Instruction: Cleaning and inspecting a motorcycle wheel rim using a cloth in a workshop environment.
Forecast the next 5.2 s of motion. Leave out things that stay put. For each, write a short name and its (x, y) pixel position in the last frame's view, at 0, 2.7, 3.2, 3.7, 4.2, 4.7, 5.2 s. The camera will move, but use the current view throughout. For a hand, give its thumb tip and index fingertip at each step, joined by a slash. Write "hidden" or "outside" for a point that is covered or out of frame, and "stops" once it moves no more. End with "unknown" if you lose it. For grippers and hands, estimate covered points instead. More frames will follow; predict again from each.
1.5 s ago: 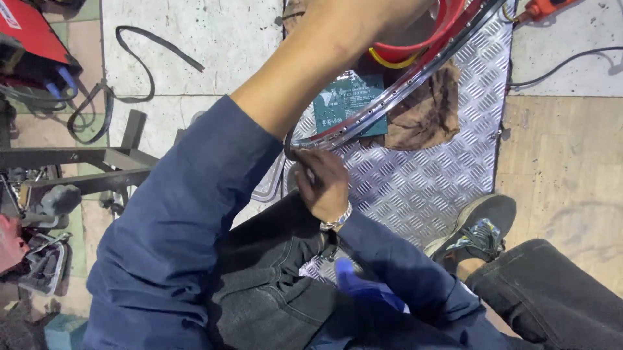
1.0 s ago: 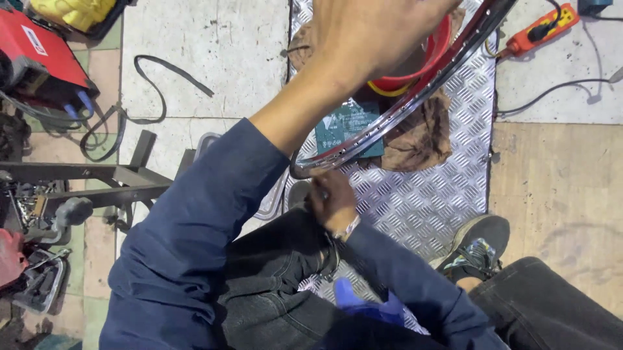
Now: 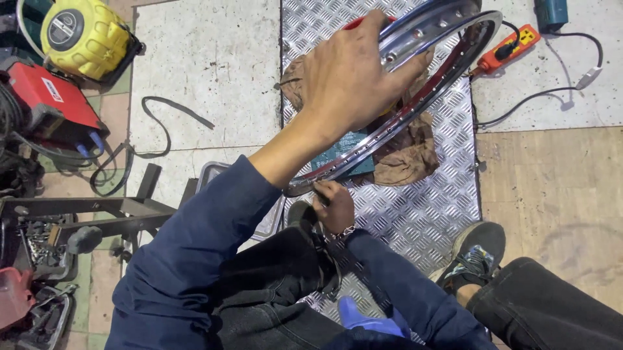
chrome motorcycle wheel rim: (394, 97) (381, 92) (354, 128) (350, 111) (360, 91) (362, 125) (369, 129)
small dark piece of sandpaper: (319, 192) (288, 189) (375, 72) (349, 89) (233, 87) (262, 128) (273, 153)
left hand: (423, 51)/(384, 32) (400, 42)/(364, 5) (367, 95)/(378, 56) (346, 92)/(338, 60) (231, 91)/(233, 94) (262, 132)/(251, 136) (275, 154)/(262, 159)
right hand: (315, 197)/(312, 184) (282, 196)/(278, 180) (367, 78)/(376, 59) (412, 106)/(429, 34) (448, 131)/(439, 135) (433, 143)/(440, 153) (442, 112)/(446, 117)

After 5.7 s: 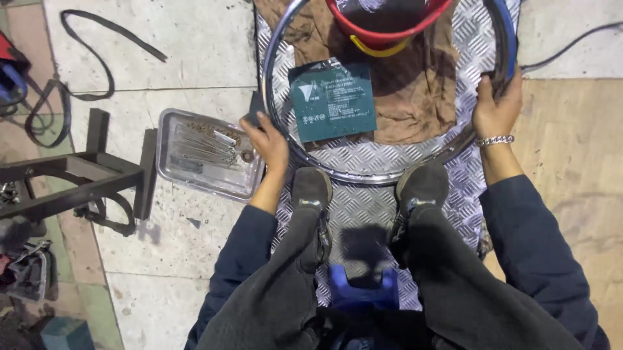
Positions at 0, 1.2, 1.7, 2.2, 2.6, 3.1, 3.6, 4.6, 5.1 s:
chrome motorcycle wheel rim: (387, 63) (372, 69) (376, 82) (381, 83) (392, 74) (353, 65) (356, 60) (363, 70) (365, 71)
small dark piece of sandpaper: (255, 107) hidden hidden (374, 150) (388, 126) (371, 126) (370, 128) (415, 117) (413, 110)
left hand: (257, 117)/(238, 120) (340, 140)/(340, 132) (278, 122)/(264, 112) (277, 110)/(262, 112) (277, 72)/(281, 79) (270, 81)/(273, 82) (269, 61)/(271, 67) (288, 114)/(274, 109) (303, 114)/(282, 106)

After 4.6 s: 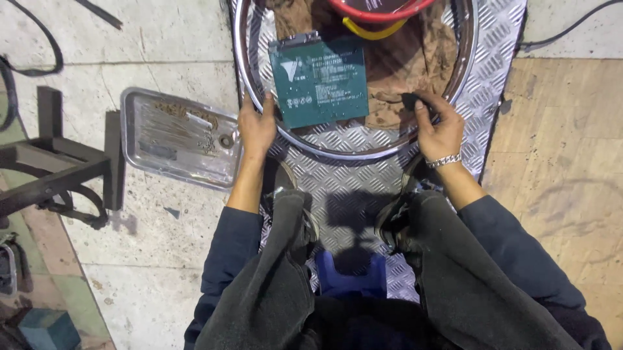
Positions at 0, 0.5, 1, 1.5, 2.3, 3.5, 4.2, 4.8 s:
chrome motorcycle wheel rim: (355, 44) (358, 46) (369, 36) (407, 55) (359, 136) (350, 160) (346, 166) (351, 148)
small dark piece of sandpaper: (411, 100) (410, 92) (367, 134) (343, 158) (425, 166) (352, 219) (375, 219) (352, 227)
left hand: (270, 95)/(254, 89) (286, 98)/(262, 88) (299, 58)/(272, 34) (308, 123)/(280, 83) (260, 173)/(256, 155) (280, 185)/(276, 180) (276, 187)/(274, 185) (266, 165)/(247, 147)
right hand: (420, 103)/(418, 95) (414, 91)/(414, 85) (375, 118)/(376, 122) (349, 146)/(348, 148) (436, 167)/(428, 155) (349, 240)/(348, 223) (365, 250)/(367, 225) (343, 243)/(346, 228)

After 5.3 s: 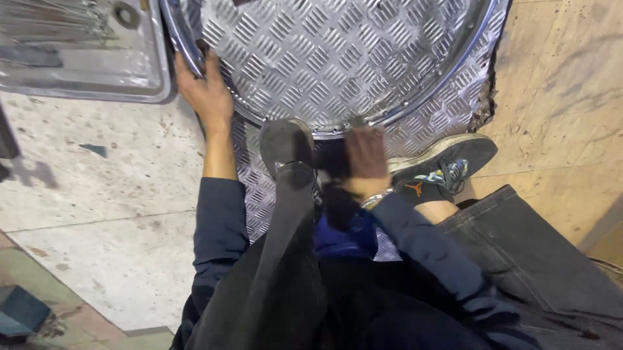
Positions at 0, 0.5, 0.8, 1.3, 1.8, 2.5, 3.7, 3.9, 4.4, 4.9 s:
chrome motorcycle wheel rim: (331, 29) (331, 32) (332, 38) (332, 35) (338, 36) (335, 33) (336, 28) (337, 26) (339, 26) (342, 19)
small dark piece of sandpaper: (358, 124) (353, 129) (399, 104) (371, 118) (382, 111) (376, 107) (392, 99) (375, 114) (398, 93) (381, 115)
left hand: (209, 53)/(191, 43) (330, 138)/(323, 116) (336, 142)/(336, 126) (336, 140)/(335, 126) (339, 144)/(337, 128) (339, 140)/(337, 132) (341, 138)/(336, 131) (340, 139)/(336, 132) (342, 140)/(335, 135) (344, 142)/(335, 137)
right hand: (335, 174)/(345, 134) (342, 166)/(348, 137) (381, 146)/(382, 111) (375, 158)/(368, 115) (376, 160)/(371, 113) (368, 162)/(366, 112) (378, 153)/(380, 107) (374, 166)/(369, 115) (387, 147)/(385, 99) (379, 168)/(373, 117)

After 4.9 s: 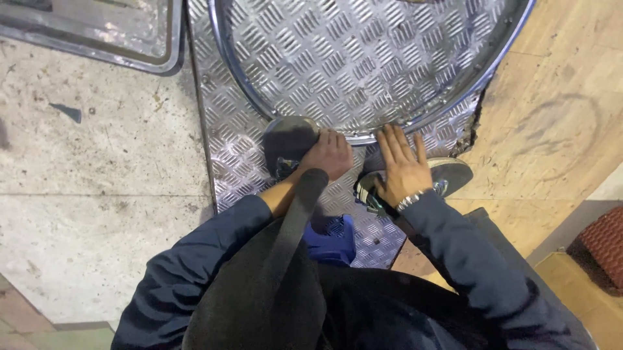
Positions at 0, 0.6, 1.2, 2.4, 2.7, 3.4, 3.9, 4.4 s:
chrome motorcycle wheel rim: (368, 31) (369, 26) (373, 23) (372, 18) (369, 18) (366, 22) (381, 18) (367, 18)
small dark piece of sandpaper: (388, 128) (411, 110) (390, 129) (427, 120) (528, 36) (431, 153) (444, 122) (453, 121)
left hand: (348, 148)/(339, 143) (348, 149)/(340, 143) (347, 148)/(339, 145) (346, 149)/(340, 147) (339, 151)/(339, 146) (345, 147)/(339, 146) (314, 130)/(295, 110) (228, 69)/(205, 46)
right hand: (377, 179)/(381, 129) (393, 161)/(397, 114) (392, 182)/(387, 129) (425, 142)/(413, 120) (498, 85)/(490, 49) (434, 166)/(444, 140) (446, 123)/(451, 119) (452, 115)/(462, 98)

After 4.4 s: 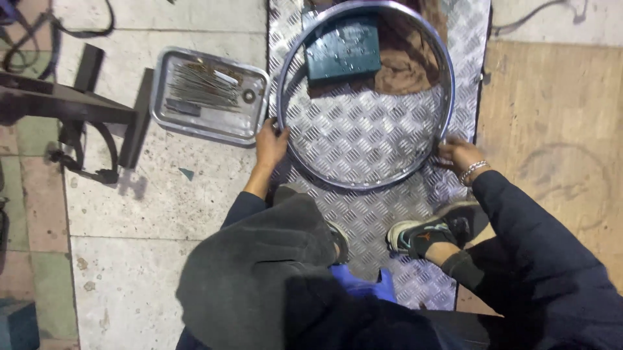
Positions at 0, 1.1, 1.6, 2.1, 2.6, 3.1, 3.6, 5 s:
chrome motorcycle wheel rim: (364, 94) (420, 174) (426, 152) (416, 118) outside outside (287, 40) (300, 71)
small dark piece of sandpaper: (441, 153) (472, 69) (484, 86) (444, 106) (404, 120) (436, 76) (426, 70) (378, 66)
left hand: (286, 128)/(275, 119) (431, 141)/(427, 112) (413, 141)/(399, 107) (417, 130)/(378, 79) outside outside (198, 38)/(187, 34) (235, 121)/(235, 122)
right hand: (437, 146)/(443, 138) (474, 76)/(474, 62) (494, 92)/(491, 78) (451, 105)/(448, 92) (410, 117)/(412, 117) (441, 70)/(445, 66) (433, 58)/(434, 51) (378, 67)/(378, 61)

